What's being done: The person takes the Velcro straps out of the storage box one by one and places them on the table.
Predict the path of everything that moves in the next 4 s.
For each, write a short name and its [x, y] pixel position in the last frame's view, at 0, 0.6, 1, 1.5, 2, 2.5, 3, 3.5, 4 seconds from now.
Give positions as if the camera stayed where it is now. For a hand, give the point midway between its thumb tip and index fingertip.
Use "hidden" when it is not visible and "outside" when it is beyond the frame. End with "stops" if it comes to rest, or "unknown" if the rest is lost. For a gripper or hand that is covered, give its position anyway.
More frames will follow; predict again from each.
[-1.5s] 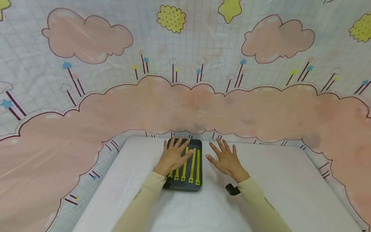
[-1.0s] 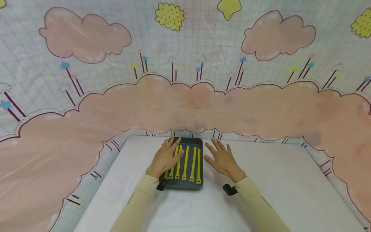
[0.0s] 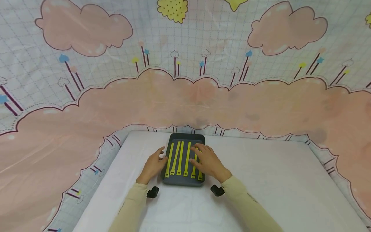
left hand: [162, 151] [160, 159] stops
right hand: [186, 154] [178, 157] [173, 158] [169, 157] [166, 157] [165, 159] [164, 159] [165, 161] [165, 162]

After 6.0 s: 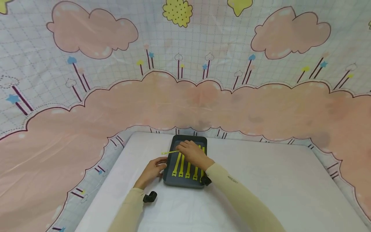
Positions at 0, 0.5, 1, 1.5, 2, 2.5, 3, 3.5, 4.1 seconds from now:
yellow Velcro strap: [177, 151] [186, 145] [196, 143] [207, 145] [212, 147] [213, 152] [211, 155] [210, 157] [211, 158]
right hand: [175, 151] [182, 145] [192, 142] [202, 140] [209, 144] [209, 147] [209, 150] [208, 153] [208, 154]

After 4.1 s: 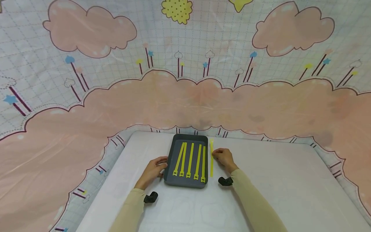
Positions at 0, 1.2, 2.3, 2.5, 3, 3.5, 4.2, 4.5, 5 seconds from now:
right hand: [209, 154] [210, 152] [201, 146] [199, 147] [191, 149] [184, 150] [174, 154] stops

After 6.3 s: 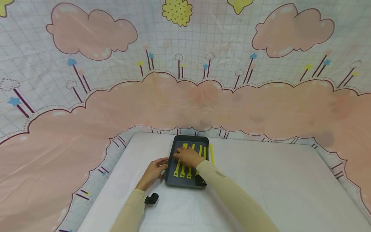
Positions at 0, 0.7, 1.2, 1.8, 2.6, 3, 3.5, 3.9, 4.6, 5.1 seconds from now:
yellow Velcro strap: [180, 161] [179, 161] [179, 160] [180, 156] [184, 152] [186, 149] [190, 148] [193, 148] [200, 149] [209, 151]
right hand: [173, 160] [171, 160] [170, 160] [172, 156] [179, 152] [180, 148] [184, 142] [189, 142] [196, 143] [205, 144]

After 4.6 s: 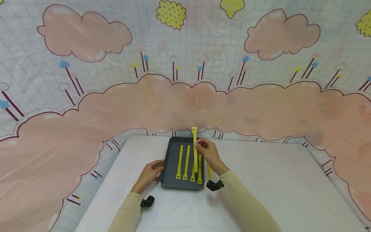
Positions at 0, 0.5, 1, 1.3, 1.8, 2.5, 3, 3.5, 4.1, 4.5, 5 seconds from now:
yellow Velcro strap: [195, 150] [204, 151] [210, 157] [213, 158] [216, 159] stops
right hand: [191, 144] [200, 145] [206, 149] [209, 151] [213, 153] [213, 154] [213, 154] [213, 154] [213, 155] [214, 153] [214, 152]

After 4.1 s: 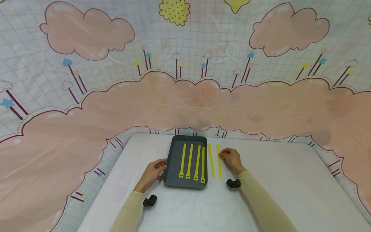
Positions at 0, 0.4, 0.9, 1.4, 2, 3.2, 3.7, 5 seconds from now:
right hand: [216, 154] [217, 152] [217, 150] [213, 150] [206, 150] [184, 153] [177, 155] [176, 158]

